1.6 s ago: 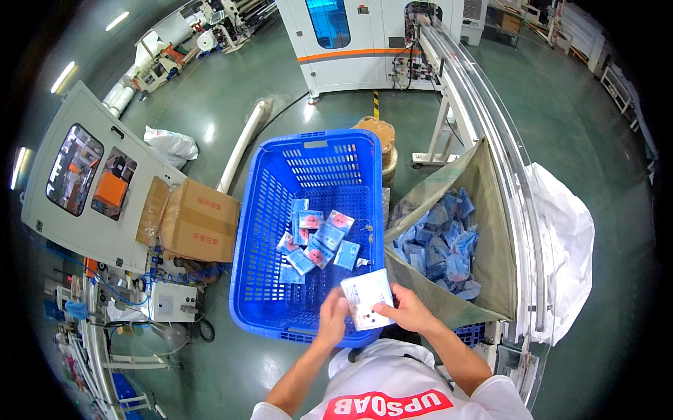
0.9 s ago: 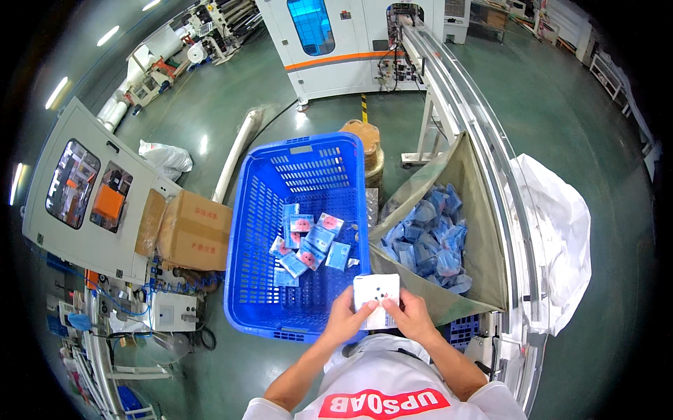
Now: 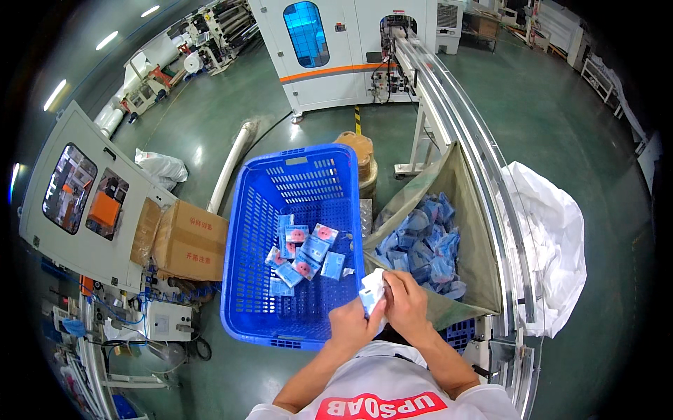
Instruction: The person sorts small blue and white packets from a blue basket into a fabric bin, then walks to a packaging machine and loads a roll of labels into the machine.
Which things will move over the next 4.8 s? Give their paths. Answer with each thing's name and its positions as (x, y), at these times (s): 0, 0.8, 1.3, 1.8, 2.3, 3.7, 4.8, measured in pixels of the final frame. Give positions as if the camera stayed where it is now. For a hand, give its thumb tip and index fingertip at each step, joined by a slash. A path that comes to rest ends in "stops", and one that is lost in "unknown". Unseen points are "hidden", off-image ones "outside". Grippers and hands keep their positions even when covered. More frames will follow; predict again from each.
blue and white tissue packet: (372, 294) (384, 292) (354, 292) (370, 295) hidden hidden hidden
blue and white tissue packet: (305, 266) (305, 266) (305, 266) (305, 266) (305, 266) (361, 286) (361, 311)
blue plastic wrapper: hidden hidden (397, 298) (440, 252) hidden hidden hidden
left hand: (384, 303)/(373, 303) (382, 295)/(373, 278) (330, 277)/(353, 266) (368, 296)/(370, 282) (350, 278)/(352, 274) (362, 293)/(355, 294) (343, 304)/(361, 297)
right hand: (390, 289)/(388, 275) (397, 281)/(390, 284) (427, 285)/(418, 294) (426, 271)/(428, 260) (533, 259)/(531, 253) (367, 291)/(380, 294) (367, 283)/(361, 285)

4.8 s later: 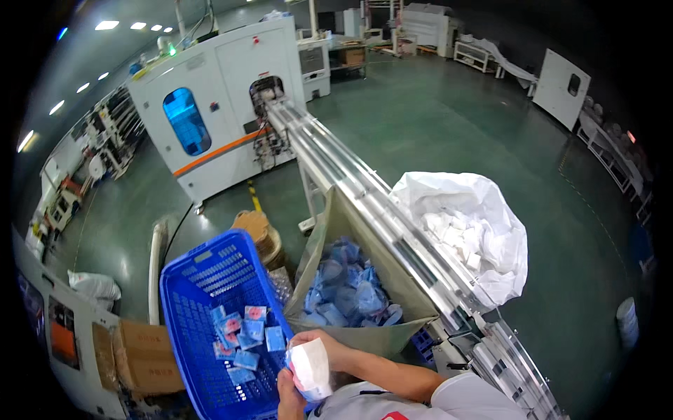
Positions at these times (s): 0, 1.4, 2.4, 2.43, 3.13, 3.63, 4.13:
blue and white tissue packet: (309, 370) (331, 345) hidden hidden hidden hidden hidden
blue and white tissue packet: (246, 360) (246, 360) (253, 345) (255, 347) (287, 378) (302, 368) (301, 375)
left hand: (284, 371)/(300, 359) (318, 340)/(316, 329) (259, 357)/(254, 352) (258, 358)/(251, 350) (265, 375)/(252, 364) (300, 372)/(297, 365) (288, 373)/(299, 369)
right hand: (293, 346)/(290, 350) (337, 343)/(332, 331) (305, 343)/(305, 348) (297, 344)/(296, 353) (294, 379)/(279, 361) (305, 373)/(314, 367) (306, 367)/(311, 371)

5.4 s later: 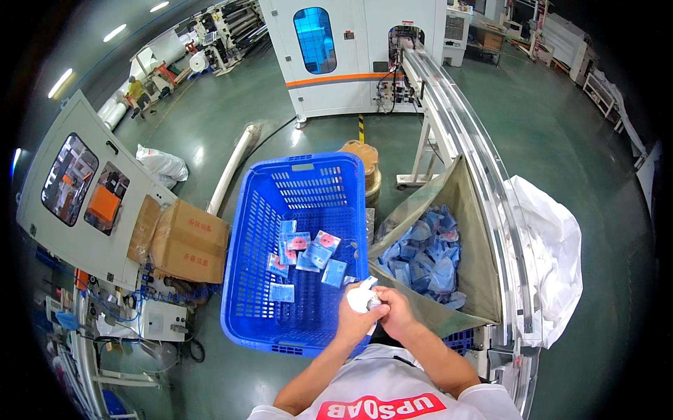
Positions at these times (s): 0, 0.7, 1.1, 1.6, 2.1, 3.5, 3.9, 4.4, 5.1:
blue and white tissue packet: (363, 299) (338, 290) (327, 285) (362, 303) (354, 298) (392, 299) (370, 308) (346, 313) (338, 310)
blue plastic wrapper: hidden (363, 297) (438, 254) hidden hidden hidden hidden hidden hidden
white tissue sheet: hidden hidden hidden hidden hidden hidden (401, 299) (403, 293) (374, 302)
left hand: (385, 305)/(370, 286) (318, 277)/(342, 266) (293, 274)/(319, 256) (328, 294)/(370, 274) (326, 294)/(358, 277) (364, 286)/(393, 278) (344, 290)/(379, 282) (349, 311)/(360, 289) (345, 311)/(355, 287)
right hand: (380, 294)/(369, 293) (366, 315)/(376, 322) (438, 272)/(450, 264) (377, 301)/(385, 293) (387, 297)/(393, 293) (461, 301)/(459, 290) (414, 295)/(406, 288) (439, 282)/(442, 278) (396, 291)/(371, 288)

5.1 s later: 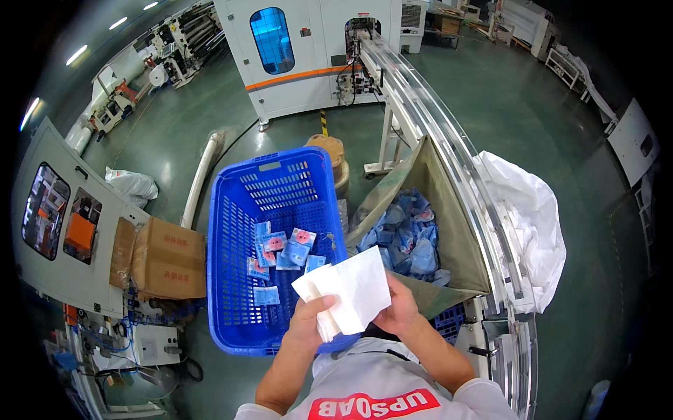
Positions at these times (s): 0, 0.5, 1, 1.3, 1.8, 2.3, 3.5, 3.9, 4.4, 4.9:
white tissue sheet: (361, 287) (368, 273) (361, 288) (359, 290) (420, 280) hidden hidden hidden (403, 295) (407, 252)
left hand: (333, 299)/(339, 274) (316, 293)/(324, 274) (331, 300)/(342, 278) (329, 300)/(333, 280) (311, 299)/(315, 281) (327, 299)/(333, 284) (330, 300)/(331, 283) (329, 300)/(327, 280) (323, 301)/(329, 286) (332, 301)/(337, 287)
right hand: (381, 274)/(355, 274) (401, 257)/(401, 246) (372, 279)/(359, 274) (373, 284)/(368, 272) (452, 301)/(430, 265) (515, 409)/outside (485, 377)/(447, 408) (499, 389)/(478, 394) (407, 298)/(404, 267) (424, 270)/(415, 245)

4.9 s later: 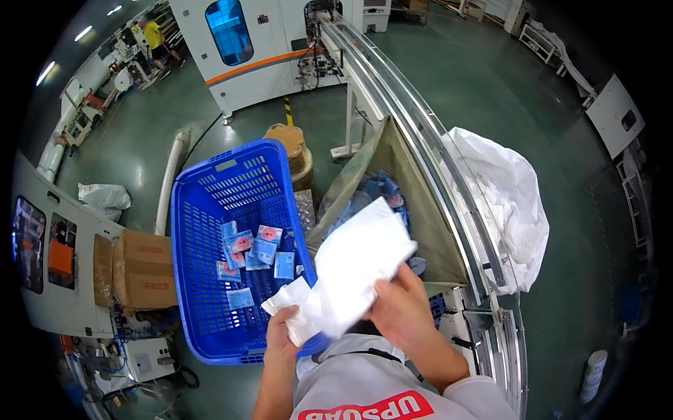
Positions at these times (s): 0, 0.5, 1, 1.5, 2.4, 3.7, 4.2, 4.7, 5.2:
blue and white tissue packet: (293, 310) (307, 312) (301, 315) (299, 314) (301, 315) (410, 286) hidden hidden hidden
blue and white tissue packet: (240, 298) (240, 298) (240, 298) (240, 298) (240, 298) (240, 298) (240, 298) (248, 301) (285, 291)
white tissue sheet: (357, 262) (361, 300) (366, 356) outside (434, 410) hidden hidden hidden hidden
left hand: (293, 309)/(299, 292) (305, 311)/(308, 294) (300, 312)/(304, 294) (298, 312)/(297, 293) (299, 312)/(298, 292) (345, 323)/(350, 303) (259, 293)/(260, 294) (249, 300)/(248, 300) (282, 305)/(278, 292)
right hand: (378, 285)/(368, 252) outside outside outside (399, 387)/(397, 365) (424, 287)/(428, 271) (464, 255)/(460, 250) (394, 301)/(397, 297) (299, 287)/(294, 290)

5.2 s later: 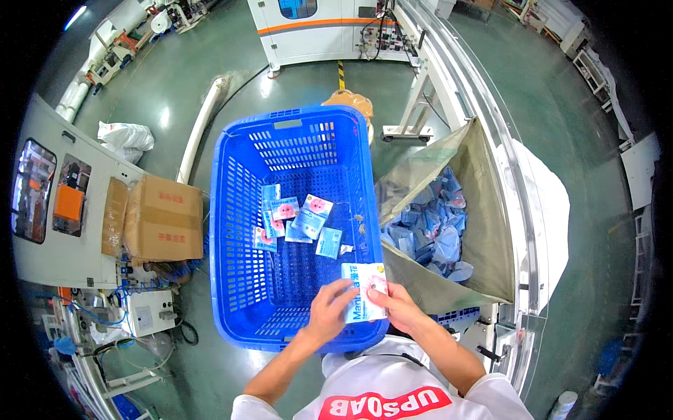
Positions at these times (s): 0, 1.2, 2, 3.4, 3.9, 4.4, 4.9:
blue and white tissue packet: (364, 292) (409, 305) (411, 318) hidden hidden hidden hidden
blue and white tissue packet: (329, 243) (329, 243) (329, 243) (329, 243) (332, 245) (356, 284) (378, 319)
left hand: (347, 301)/(350, 288) (413, 312)/(406, 305) (397, 314)/(393, 297) (330, 272)/(331, 270) (333, 255)/(318, 253) (346, 284)/(332, 277) (364, 315)/(351, 294)
right hand: (375, 287)/(363, 285) (411, 291)/(413, 278) (422, 293)/(414, 297) (557, 259)/(553, 252) (478, 294)/(479, 291) (402, 291)/(384, 299) (390, 323)/(386, 308)

